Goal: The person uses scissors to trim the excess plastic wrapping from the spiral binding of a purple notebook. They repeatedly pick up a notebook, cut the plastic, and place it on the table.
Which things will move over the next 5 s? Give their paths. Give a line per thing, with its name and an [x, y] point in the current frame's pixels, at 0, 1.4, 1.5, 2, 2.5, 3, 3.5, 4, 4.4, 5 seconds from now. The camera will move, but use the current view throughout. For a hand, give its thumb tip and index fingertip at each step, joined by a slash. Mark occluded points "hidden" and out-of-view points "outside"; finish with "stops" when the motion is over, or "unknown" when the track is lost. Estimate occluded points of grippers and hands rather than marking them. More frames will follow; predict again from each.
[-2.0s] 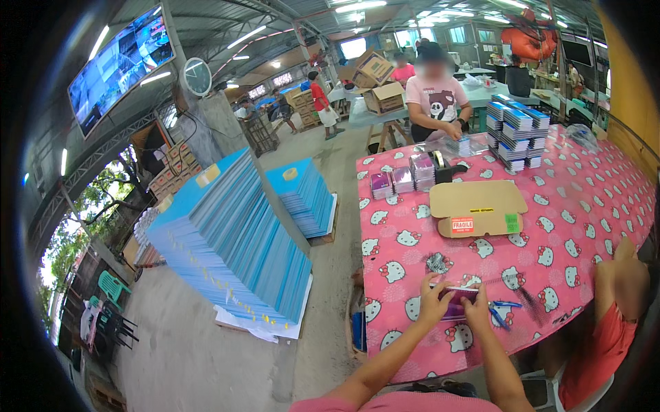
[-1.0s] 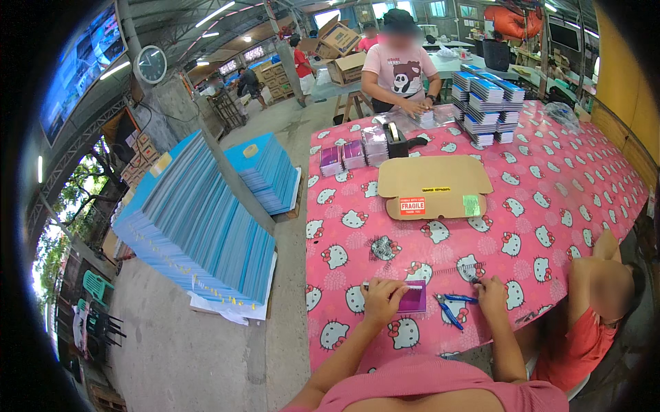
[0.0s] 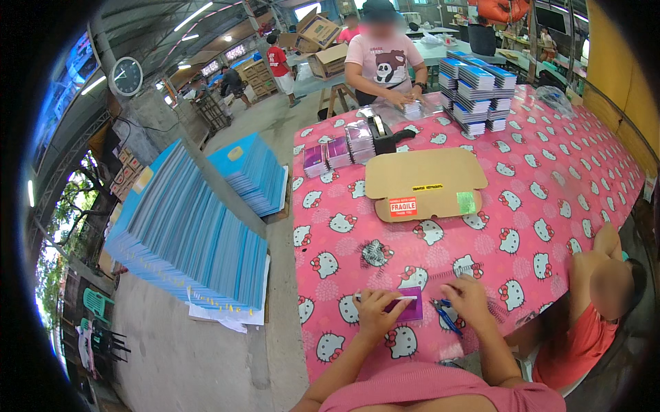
purple notebook: [396, 299] [397, 299] [397, 300] [394, 300] [396, 300] [394, 301] [389, 306] [385, 306] [382, 298] [381, 299]
black spiral coil: [443, 278] [431, 283] [430, 283] [418, 288] [402, 292] [401, 294] [398, 300] [392, 300] [386, 292] [384, 294]
left hand: [407, 302]/[400, 298] [404, 303]/[400, 294] [403, 303]/[399, 294] [403, 302]/[400, 294] [401, 303]/[398, 294] [402, 304]/[397, 295] [401, 310]/[391, 301] [392, 307]/[387, 296] [385, 298]/[381, 287] [387, 298]/[381, 286]
right hand: [446, 291]/[450, 286] [409, 301]/[416, 290] [410, 299]/[415, 289] [408, 298]/[412, 292] [406, 298]/[409, 290] [404, 299]/[405, 291] [407, 310]/[412, 301] [401, 314]/[406, 304] [397, 312]/[403, 299] [394, 310]/[404, 297]

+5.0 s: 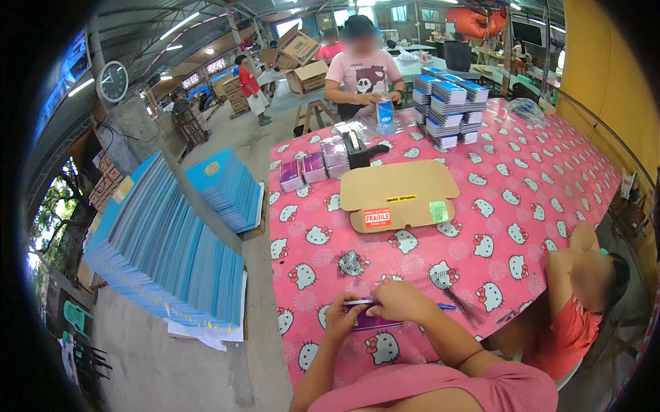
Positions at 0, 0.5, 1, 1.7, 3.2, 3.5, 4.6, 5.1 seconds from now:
purple notebook: [359, 305] [357, 304] [356, 305] [357, 306] [341, 306] [300, 312] [334, 320] [375, 338]
blue-handled cutters: [444, 307] [444, 307] [444, 307] [444, 307] [391, 329] [418, 338] [414, 330] [388, 321]
black spiral coil: [361, 301] [358, 300] [356, 301] [359, 301] [345, 292] [286, 310] [318, 307] [369, 317]
left hand: [364, 304]/[358, 293] [362, 303]/[354, 294] [352, 307]/[350, 297] [352, 308]/[351, 297] [341, 312]/[332, 311] [292, 326]/[283, 326] [333, 313]/[324, 305] [369, 314]/[358, 300]
right hand: [372, 315]/[381, 302] [367, 314]/[375, 302] [365, 316]/[369, 302] [363, 308]/[364, 290] [399, 327]/[391, 326] [424, 349]/[427, 328] [415, 318]/[403, 316] [371, 337]/[375, 312]

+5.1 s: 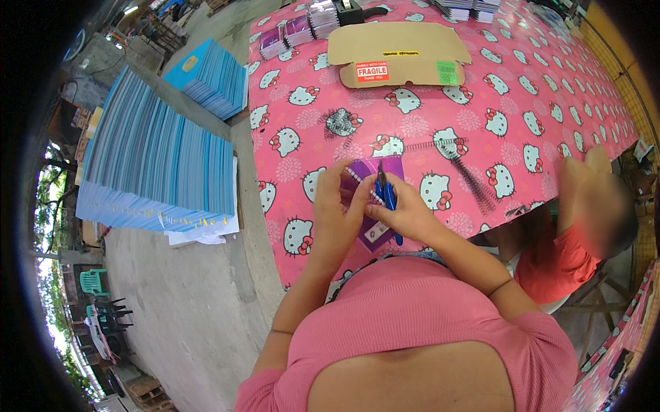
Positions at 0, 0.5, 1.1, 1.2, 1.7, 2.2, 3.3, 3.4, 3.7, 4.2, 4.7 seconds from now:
purple notebook: [369, 214] [357, 230] [353, 253] [353, 253] [353, 254] [354, 253] [290, 187] stops
blue-handled cutters: [385, 193] [399, 191] [380, 180] [380, 179] [380, 180] [386, 176] [411, 221] [409, 219] [415, 222] stops
black spiral coil: [361, 185] [365, 217] [365, 242] [365, 242] [367, 243] [366, 242] [303, 185] stops
black spiral coil: [431, 145] [431, 145] [431, 145] [431, 145] [431, 145] [431, 145] [431, 145] [431, 145] [431, 145] [431, 145] [417, 149]
left hand: [361, 181]/[347, 163] [348, 190]/[347, 154] [349, 205]/[351, 177] [350, 204]/[351, 176] [352, 202]/[349, 168] [352, 202]/[347, 174] [309, 206]/[302, 196] [309, 203]/[302, 194] [321, 148]/[316, 140] [360, 182]/[345, 157] [365, 175]/[363, 170]
right hand: [365, 213]/[370, 182] [386, 194]/[377, 166] [385, 194]/[381, 160] [384, 195]/[379, 162] [386, 198]/[387, 162] [391, 195]/[407, 156] [405, 230]/[414, 203] [404, 227]/[415, 199] [388, 173]/[404, 163] [377, 176]/[384, 164] [422, 156]/[417, 144]

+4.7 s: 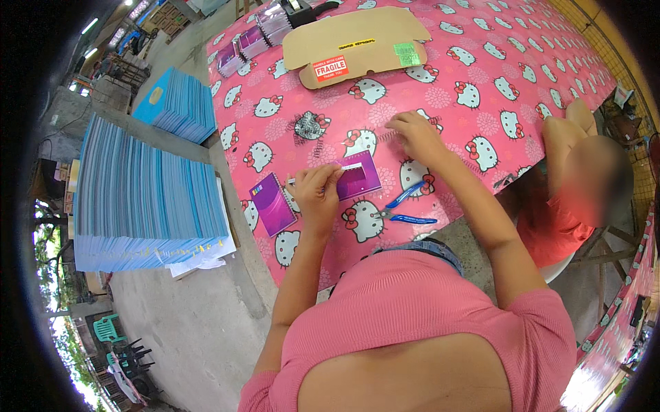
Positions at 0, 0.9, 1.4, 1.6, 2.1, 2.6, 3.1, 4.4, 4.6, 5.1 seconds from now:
purple notebook: [335, 174] [340, 169] [341, 163] [336, 164] [342, 165] [343, 175] [329, 178] [315, 179] stops
black spiral coil: [390, 135] [390, 154] [378, 155] [370, 157] [378, 158] [370, 167] [350, 166] [330, 166] stops
left hand: [340, 172]/[337, 167] [357, 168]/[350, 164] [355, 171]/[348, 163] [353, 172]/[348, 162] [352, 174]/[348, 164] [358, 178]/[351, 167] [357, 176]/[345, 158] [332, 175]/[326, 160] [329, 176]/[324, 163] [327, 178]/[324, 166]
right hand: [396, 140]/[389, 130] [379, 162]/[374, 153] [365, 166]/[368, 152] [362, 163]/[367, 154] [360, 169]/[367, 158] [375, 169]/[381, 161] [367, 185]/[371, 174] [349, 186]/[353, 169] [348, 189]/[351, 171] [343, 186]/[342, 166]

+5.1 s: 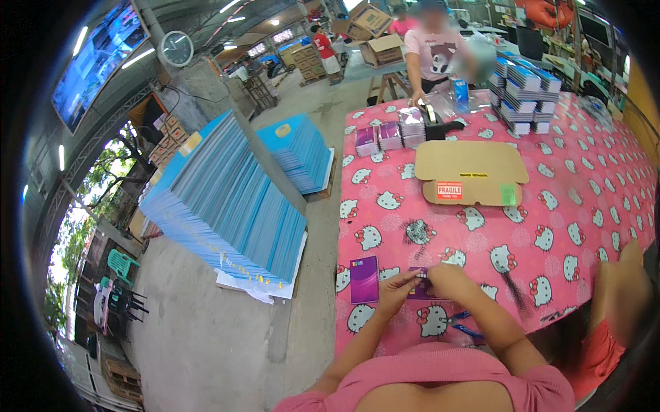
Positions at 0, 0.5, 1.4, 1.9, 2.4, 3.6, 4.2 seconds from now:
purple notebook: [421, 278] [447, 274] [437, 261] [432, 253] [436, 292] [416, 307] [399, 297]
blue-handled cutters: [462, 322] [461, 320] [452, 287] [469, 275] [473, 280] [476, 273] [453, 296]
black spiral coil: [422, 273] [449, 258] [444, 253] [445, 250] [454, 281] [432, 304] [414, 296]
left hand: [415, 281]/[416, 270] [423, 265]/[422, 256] [429, 272]/[426, 259] [435, 283]/[438, 273] [447, 266]/[451, 242] [431, 283]/[435, 261] [403, 282]/[403, 264]
right hand: [426, 291]/[430, 276] [464, 334]/[476, 304] [446, 298]/[454, 280] [461, 276]/[455, 277] [445, 293]/[453, 280] [465, 280]/[473, 253] [447, 311]/[452, 299]

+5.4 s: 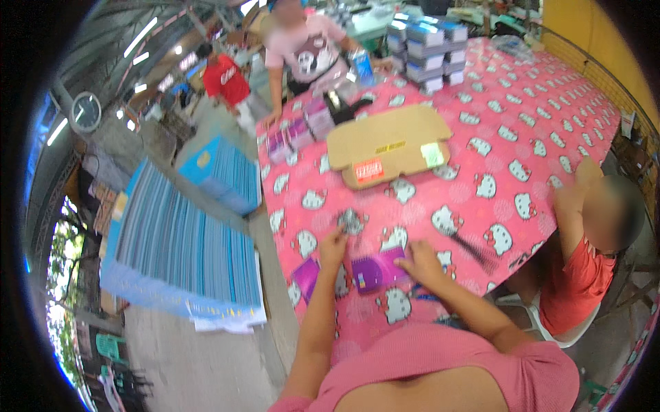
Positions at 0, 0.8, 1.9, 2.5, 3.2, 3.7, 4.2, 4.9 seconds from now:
black spiral coil: hidden hidden [454, 231] [410, 253] [403, 254] [397, 257] [397, 262] [383, 261]
left hand: [346, 236]/[342, 226] [369, 273]/[355, 251] [389, 265]/[385, 261] [393, 266]/[387, 261] [389, 266]/[385, 258] [389, 268]/[386, 259] [391, 270]/[385, 257] [390, 269]/[380, 246]
right hand: [398, 260]/[411, 249] [387, 268]/[391, 257] [452, 236]/[452, 228] [398, 257]/[399, 253] [395, 264]/[399, 253] [393, 264]/[396, 255] [399, 254]/[406, 251] [395, 277]/[400, 267]

